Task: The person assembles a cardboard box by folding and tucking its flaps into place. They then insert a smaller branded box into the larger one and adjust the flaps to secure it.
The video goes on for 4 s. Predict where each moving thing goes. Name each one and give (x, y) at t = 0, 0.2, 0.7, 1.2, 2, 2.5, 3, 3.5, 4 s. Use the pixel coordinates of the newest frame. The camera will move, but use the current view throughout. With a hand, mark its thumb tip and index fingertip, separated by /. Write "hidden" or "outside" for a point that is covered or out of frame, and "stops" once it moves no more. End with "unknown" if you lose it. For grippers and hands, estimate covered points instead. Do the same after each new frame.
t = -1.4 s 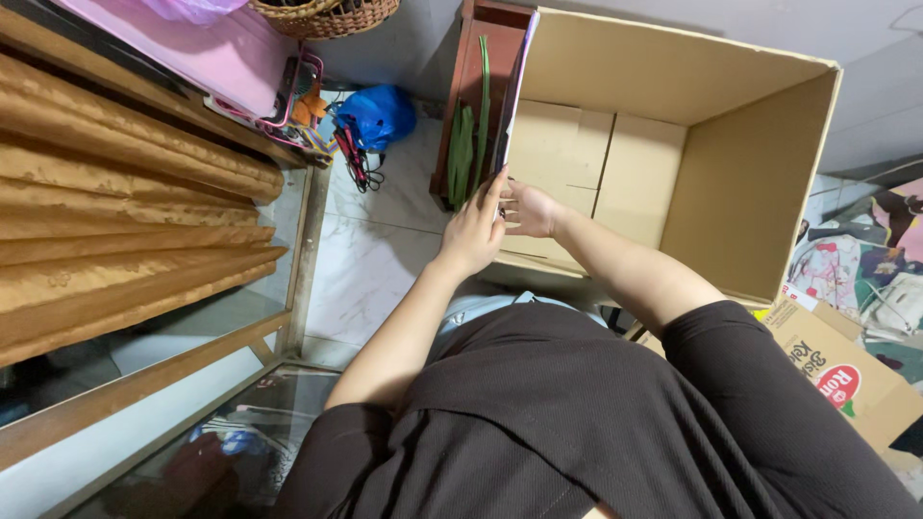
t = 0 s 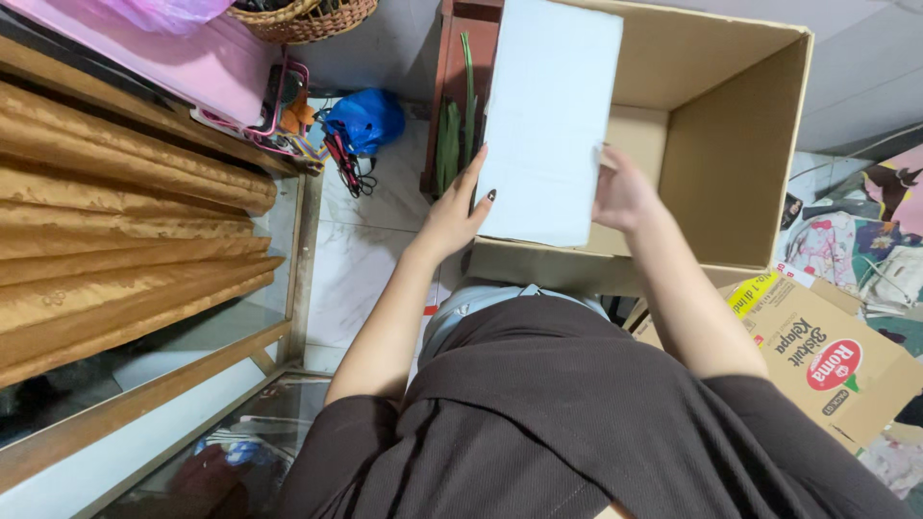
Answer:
large open cardboard box printed 'Rumput Laut (Chips)': (635, 144) (635, 148) (629, 148) (640, 151) (640, 137) (641, 131) (647, 130) (643, 157) (658, 169)
left hand: (489, 202)/(482, 147) (488, 201)/(478, 154) (427, 210)/(443, 201) (466, 214)/(434, 173) (481, 198)/(464, 156) (481, 200)/(466, 157) (483, 202)/(469, 160) (480, 203)/(475, 152) (551, 244)/(572, 222)
right hand: (603, 145)/(564, 153) (653, 135)/(592, 138) (515, 177)/(472, 158) (484, 137)/(502, 116) (482, 83)/(492, 110) (485, 59)/(497, 97) (493, 40)/(501, 56) (638, 218)/(643, 209) (720, 262)/(720, 256)

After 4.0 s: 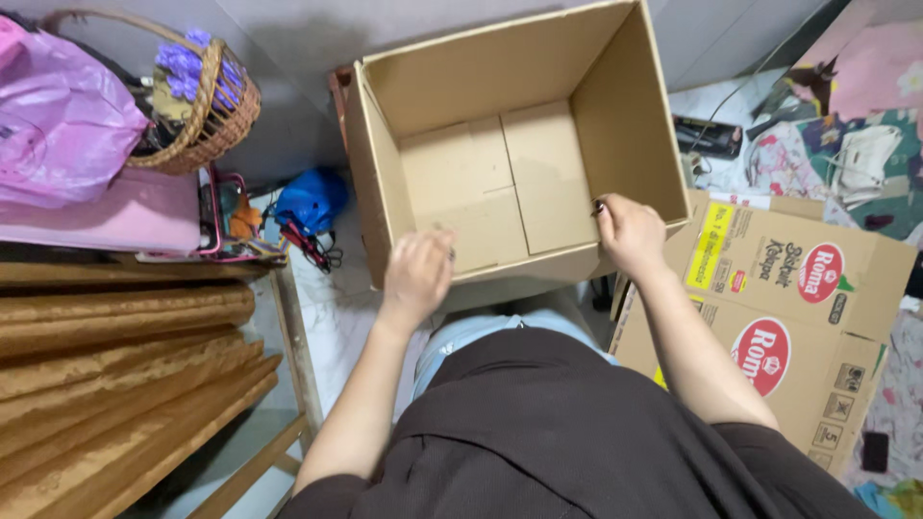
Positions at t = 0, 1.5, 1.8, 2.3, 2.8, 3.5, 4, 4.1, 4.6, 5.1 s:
large open cardboard box printed 'Rumput Laut (Chips)': (512, 156) (531, 156) (535, 182) (541, 151) (547, 97) (544, 97) (544, 110) stops
left hand: (445, 260)/(450, 234) (509, 258)/(497, 248) (501, 206)/(482, 196) (490, 117)/(482, 88) (505, 182)/(515, 139) (430, 206)/(389, 187) (430, 230)/(418, 217) (430, 230)/(418, 217) (430, 223)/(418, 210) (401, 221)/(421, 207)
right hand: (601, 210)/(601, 204) (597, 236)/(605, 226) (614, 179)/(630, 167) (601, 85)/(621, 62) (609, 32)/outside (661, 138)/(679, 110) (675, 142)/(671, 126) (677, 141)/(674, 127) (669, 134)/(670, 119) (700, 148)/(674, 143)

